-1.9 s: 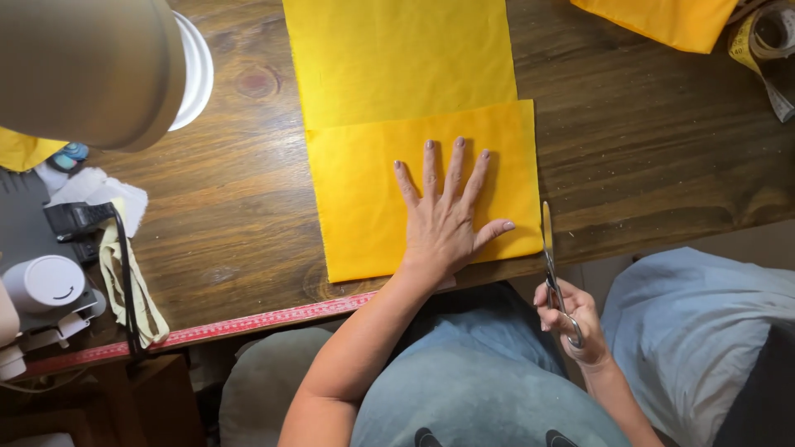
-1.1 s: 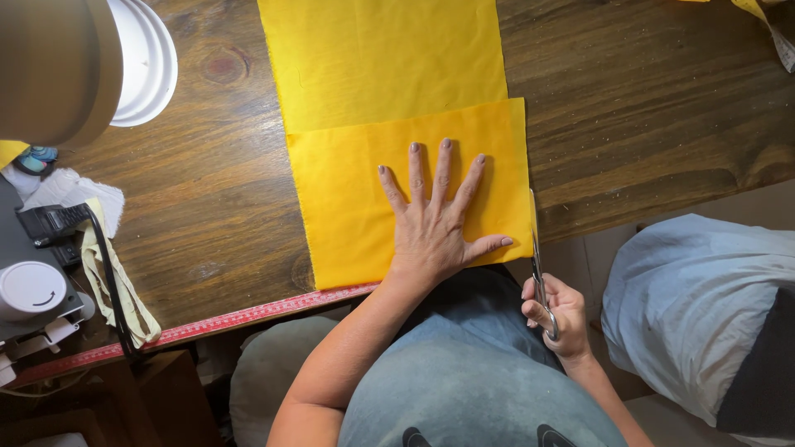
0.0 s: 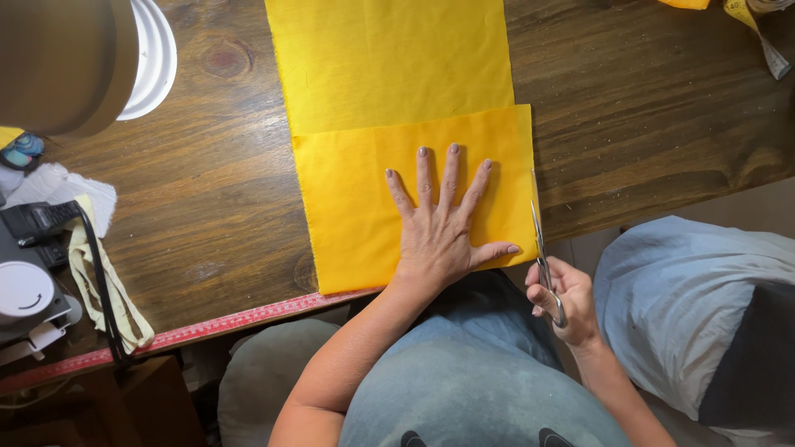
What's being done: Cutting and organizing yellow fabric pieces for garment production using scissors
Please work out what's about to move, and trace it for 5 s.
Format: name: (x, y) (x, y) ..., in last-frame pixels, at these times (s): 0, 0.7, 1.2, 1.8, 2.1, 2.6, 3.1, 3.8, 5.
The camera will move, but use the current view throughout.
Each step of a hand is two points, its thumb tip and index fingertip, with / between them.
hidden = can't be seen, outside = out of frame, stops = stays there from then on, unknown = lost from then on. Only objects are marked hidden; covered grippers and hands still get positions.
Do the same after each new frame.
metal scissors: (543, 263) (544, 240) (546, 228) (544, 214) (543, 206) (542, 195) (542, 183) (541, 173) (606, 216)
large yellow fabric rectangle: (404, 115) (404, 115) (404, 115) (404, 115) (404, 115) (404, 115) (404, 115) (404, 115) (378, 80)
small golden-yellow fabric rectangle: (419, 199) (419, 199) (419, 199) (419, 199) (419, 199) (419, 199) (419, 199) (419, 199) (385, 169)
thin yellow fabric strip: hidden hidden hidden hidden hidden (499, 142) (499, 142) (499, 142) (561, 104)
left hand: (520, 252)/(491, 162) (516, 253)/(484, 162) (515, 255)/(482, 163) (518, 253)/(481, 161) (514, 253)/(483, 163) (516, 253)/(482, 161) (517, 250)/(484, 160) (517, 252)/(485, 161) (486, 238)/(467, 141)
right hand: (531, 291)/(531, 282) (528, 269)/(539, 260) (526, 257)/(538, 251) (524, 245)/(537, 242) (525, 238)/(540, 237) (524, 226)/(541, 226) (521, 214)/(534, 213) (523, 204)/(539, 210) (581, 246)/(606, 232)

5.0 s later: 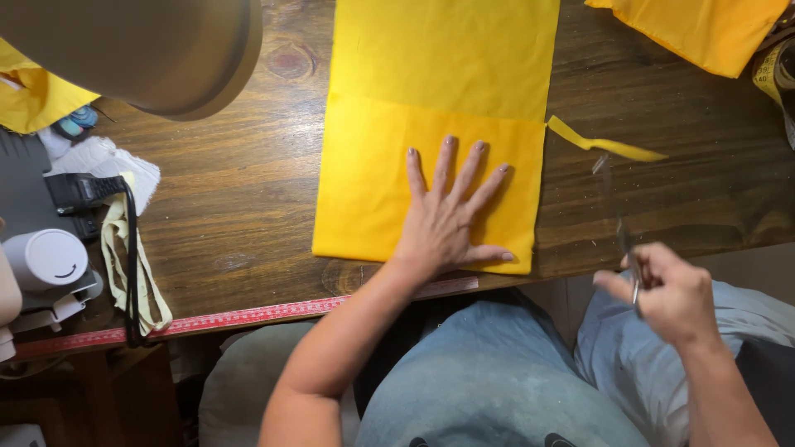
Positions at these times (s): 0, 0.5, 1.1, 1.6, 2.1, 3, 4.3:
metal scissors: (627, 255) (574, 313) (564, 292) (558, 288) (538, 286) (503, 289) (514, 292)
large yellow fabric rectangle: (437, 99) (463, 126) stops
small golden-yellow fabric rectangle: (430, 184) (445, 192) stops
left hand: (513, 261)/(508, 167) (511, 256)/(511, 170) (494, 263)/(534, 256) (495, 274)/(530, 273) (495, 275)/(530, 273) (493, 275)/(530, 270) (539, 276)/(573, 255)
right hand: (600, 280)/(624, 270) (569, 340)/(602, 315) (556, 308)/(580, 281) (605, 277)/(583, 281) (536, 298)/(561, 275) (505, 310)/(524, 272) (527, 295)/(539, 280)

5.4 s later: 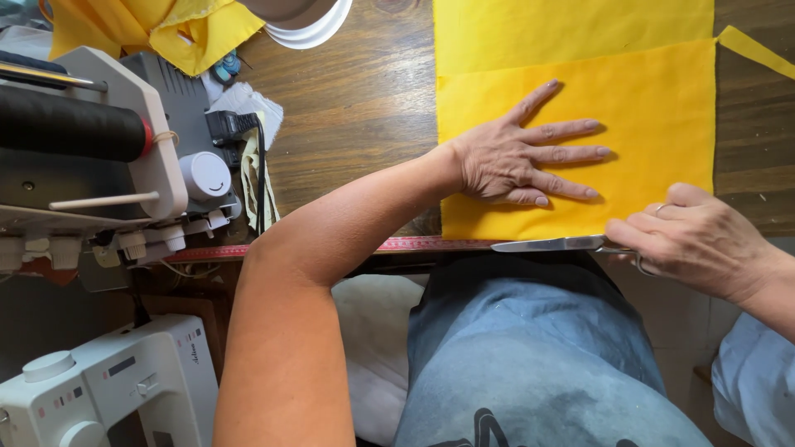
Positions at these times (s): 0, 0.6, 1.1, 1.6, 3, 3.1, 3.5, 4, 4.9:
metal scissors: (596, 245) (561, 241) (535, 242) (503, 239) (667, 152) (658, 149) (651, 136) (675, 108) outside
thin yellow fabric strip: (770, 60) (770, 60) (770, 60) (770, 60) (770, 60) (741, 28) (730, 20) (720, 24) outside
left hand: (549, 211)/(600, 199) (548, 208)/(598, 196) (546, 206)/(596, 192) (546, 204)/(595, 188) (618, 68)/(609, 56) (614, 67)/(616, 42) (620, 62)/(632, 3) (621, 69)/(633, 9) (718, 85)/outside
right hand: (629, 220)/(632, 239) (587, 233)/(598, 236) (571, 239)/(569, 238) (512, 254)/(539, 240) (618, 207)/(651, 199) (611, 203)/(644, 191) (608, 190)/(640, 177) (631, 157)/(639, 156) (785, 186)/outside

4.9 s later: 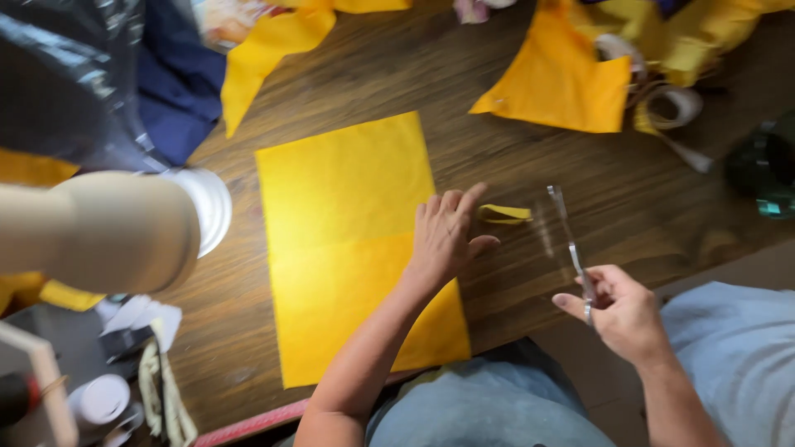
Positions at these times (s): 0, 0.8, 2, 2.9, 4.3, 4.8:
metal scissors: (574, 255) (633, 194) (644, 193) stops
large yellow fabric rectangle: (354, 240) (354, 240) (439, 242) (446, 251) stops
small golden-yellow fabric rectangle: (368, 307) (368, 307) (371, 277) (367, 280) (404, 253) (471, 247)
thin yellow fabric strip: (507, 214) (204, 333) stops
left hand: (494, 243)/(484, 186) (194, 365)/(190, 350) (406, 322)/(377, 250) (410, 354)/(382, 319) (377, 311)/(335, 289) (387, 243)/(360, 231)
right hand: (558, 300)/(577, 285) (665, 233)/(659, 207) (500, 301)/(513, 239) (468, 303)/(474, 279) (503, 185)/(458, 174) (547, 233)/(548, 225)

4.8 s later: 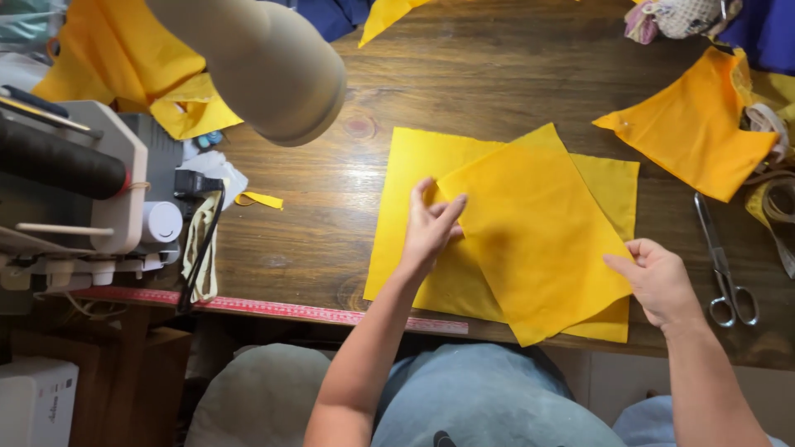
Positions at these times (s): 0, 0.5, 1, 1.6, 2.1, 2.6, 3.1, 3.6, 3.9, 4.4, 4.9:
metal scissors: (719, 261) (719, 261) (719, 261) (708, 315) (652, 311) (460, 183) (488, 149) (527, 91) stops
small golden-yellow fabric rectangle: (534, 236) (515, 240) (505, 243) stops
left hand: (462, 197)/(434, 180) (434, 276)/(409, 221) (424, 190)/(387, 158) (415, 166)/(406, 140) (410, 179)/(395, 153) (411, 186)/(381, 177) (391, 206)/(368, 201) (385, 223)/(371, 210) (370, 232)/(360, 229) (460, 238)/(448, 219) (390, 267)/(376, 257)
right hand: (607, 258)/(610, 252) (585, 197)/(599, 168) (525, 245)/(541, 222) (685, 357)/(698, 346) (648, 362)/(637, 324) (469, 206)/(477, 207) (498, 185)/(497, 165) (589, 14)/outside outside outside outside

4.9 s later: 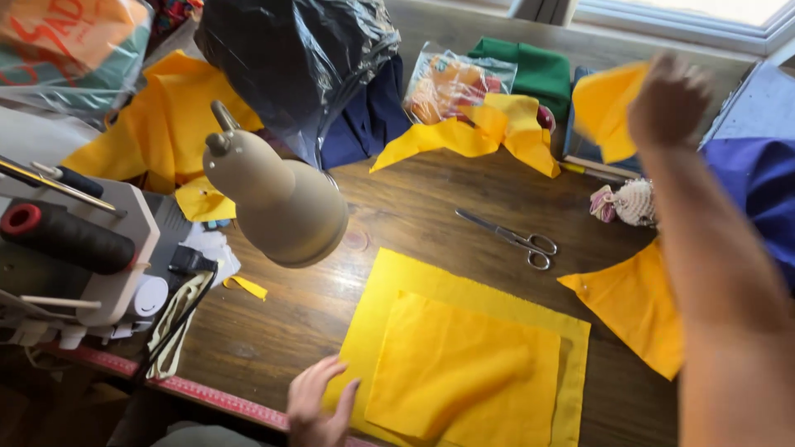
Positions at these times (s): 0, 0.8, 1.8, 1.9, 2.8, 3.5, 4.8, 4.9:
irregular yellow fabric piece: (611, 109) (508, 363) (469, 362) (474, 371) stops
clear plastic bag of red and orange fabric: (457, 87) (457, 87) (457, 87) (457, 87) (457, 87) (476, 27) (414, 373) (418, 371)
long jagged yellow fabric scrap: (484, 130) (484, 130) (484, 130) (484, 130) (484, 130) (476, 175) (476, 199) (476, 199)
left hand: (354, 379)/(342, 366) (419, 319)/(434, 312) (374, 403)/(395, 393) (377, 390)/(395, 380) (378, 348)/(371, 334) (375, 339)/(371, 331) (374, 399)/(372, 380) (380, 403)/(379, 386)
right hand: (667, 76)/(666, 69) (575, 363)/(567, 353) (531, 397)/(556, 380) (532, 383)/(561, 371) (419, 143)/(434, 117) (504, 36)/(508, 38) (500, 410)/(493, 413) (467, 403)/(478, 362)

